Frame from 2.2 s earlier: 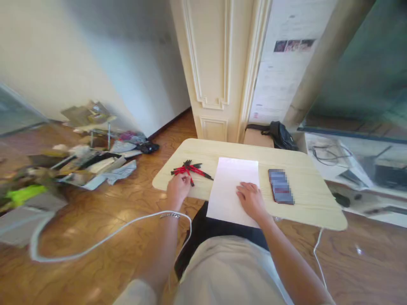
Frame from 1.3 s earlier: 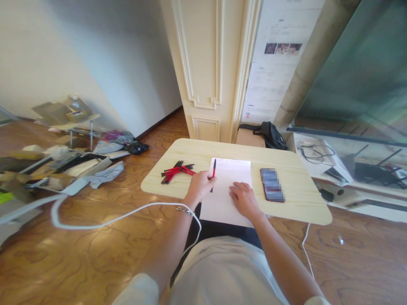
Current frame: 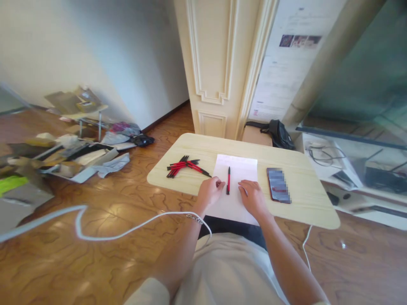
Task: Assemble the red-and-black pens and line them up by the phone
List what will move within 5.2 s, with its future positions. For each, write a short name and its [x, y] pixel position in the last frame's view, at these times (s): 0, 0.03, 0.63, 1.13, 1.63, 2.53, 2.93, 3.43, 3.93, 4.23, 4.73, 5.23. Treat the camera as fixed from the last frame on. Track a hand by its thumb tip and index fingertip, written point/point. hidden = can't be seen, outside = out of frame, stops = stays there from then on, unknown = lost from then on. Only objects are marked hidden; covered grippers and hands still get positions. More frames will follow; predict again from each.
red pen barrel: [228, 184] [228, 184] [228, 184] [233, 179] [235, 182] [237, 189] [235, 196] [235, 185] [236, 196] [237, 195] [238, 186] [237, 194]
black pen grip tip: [229, 171] [229, 171] [229, 171] [237, 170] [240, 170] [240, 179] [240, 180] [239, 178] [241, 179] [242, 178] [241, 179] [240, 174]
left hand: [225, 183]/[222, 186] [225, 183]/[222, 186] [230, 183]/[226, 185] [234, 182]/[230, 184] [238, 185]/[236, 186] [240, 184]/[240, 193] [242, 184]/[239, 190] [240, 183]/[241, 187] stops
right hand: [243, 187]/[238, 183] [243, 187]/[238, 183] [243, 186]/[238, 183] [241, 178]/[239, 175] [239, 172]/[236, 175] [241, 171]/[238, 175] [241, 171]/[238, 175] [241, 169]/[237, 173] [241, 169]/[239, 175] [243, 168]/[239, 173] [243, 168]/[239, 174] [244, 167]/[238, 169]

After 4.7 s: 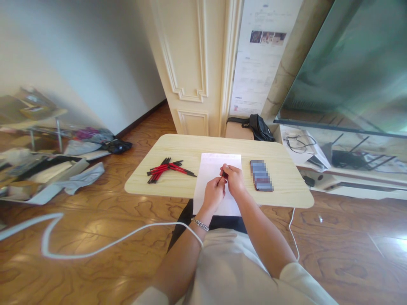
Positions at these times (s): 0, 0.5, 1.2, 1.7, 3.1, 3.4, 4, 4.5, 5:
red pen barrel: [222, 183] [222, 191] [222, 193] [221, 193] [221, 194] [220, 194] [217, 195] [205, 198] [206, 198]
black pen grip tip: [225, 175] [223, 170] [224, 175] [223, 175] [222, 176] [220, 176] [215, 164] [203, 171] [208, 173]
thin ink refill: hidden hidden hidden hidden hidden hidden [220, 174] [205, 176] [205, 176]
left hand: [226, 179]/[226, 185] [225, 178]/[226, 183] [225, 180]/[227, 184] [225, 179]/[227, 184] [225, 180]/[227, 181] [225, 180]/[225, 180] [222, 184]/[222, 184] [208, 184]/[209, 183] [208, 184]/[209, 183]
right hand: [225, 165]/[222, 171] [226, 163]/[221, 167] [223, 166]/[223, 171] [223, 167]/[222, 171] [223, 166]/[221, 169] [223, 168]/[221, 170] [222, 157]/[221, 157] [210, 166]/[211, 168] [213, 174]/[217, 171]

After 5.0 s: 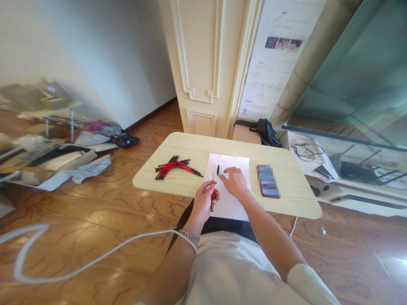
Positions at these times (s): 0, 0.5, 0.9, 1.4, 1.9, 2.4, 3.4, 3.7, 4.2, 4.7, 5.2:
red pen barrel: [212, 198] [219, 199] [224, 200] [223, 201] [223, 200] [227, 201] [225, 201] [225, 200] [225, 197] [226, 203] [227, 202]
thin ink refill: [213, 176] [220, 180] [226, 182] [227, 183] [228, 184] [229, 185] [234, 181] [237, 178] stops
left hand: [215, 185]/[216, 184] [223, 187]/[223, 185] [227, 187]/[228, 186] [226, 189]/[226, 187] [227, 188]/[227, 187] [231, 188]/[231, 187] [228, 185]/[229, 191] [229, 184]/[232, 191] unknown
right hand: [220, 175]/[224, 172] [228, 190]/[228, 185] [226, 176]/[225, 180] [231, 175]/[232, 180] [230, 174]/[231, 178] [229, 183]/[227, 185] [232, 174]/[230, 178] [232, 181]/[226, 183] [231, 185]/[227, 185] [236, 175]/[236, 176] [237, 175]/[237, 176]

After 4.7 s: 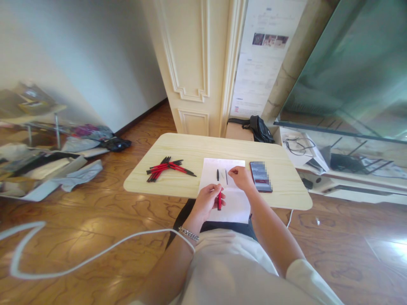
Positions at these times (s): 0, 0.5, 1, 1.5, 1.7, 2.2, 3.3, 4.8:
red pen barrel: [219, 202] [220, 200] [222, 196] [235, 178] [235, 178] [234, 179] [235, 179] [218, 182]
left hand: [221, 185]/[222, 191] [221, 184]/[222, 189] [221, 181]/[221, 185] [220, 182]/[219, 184] [220, 183]/[219, 186] [219, 185]/[218, 188] [221, 186]/[220, 186] [221, 183]/[223, 182]
right hand: [229, 173]/[229, 174] [231, 173]/[230, 174] [222, 191]/[223, 190] [236, 176]/[236, 174] [235, 176]/[236, 176] [238, 175]/[236, 175] [234, 171]/[236, 176] [231, 176]/[230, 177]

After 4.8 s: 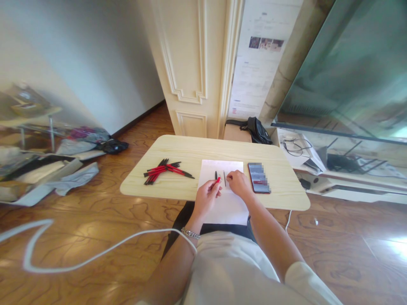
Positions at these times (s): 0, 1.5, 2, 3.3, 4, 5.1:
right hand: [229, 178]/[228, 179] [229, 175]/[225, 174] [225, 174]/[227, 174] [222, 172]/[221, 174] [222, 173]/[221, 175] [229, 161]/[226, 160]

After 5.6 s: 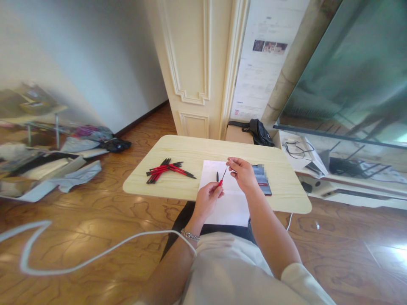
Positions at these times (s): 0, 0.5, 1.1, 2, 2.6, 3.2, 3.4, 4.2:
black pen grip tip: [218, 176] [218, 176] [218, 176] [231, 160] [229, 162] [222, 174] stops
right hand: [230, 162]/[228, 160] [227, 166]/[226, 164] [222, 170]/[222, 170] [234, 155]/[232, 157] [231, 157]/[230, 157] [224, 169]/[222, 169] [225, 171]/[223, 170] [221, 173]/[221, 176]

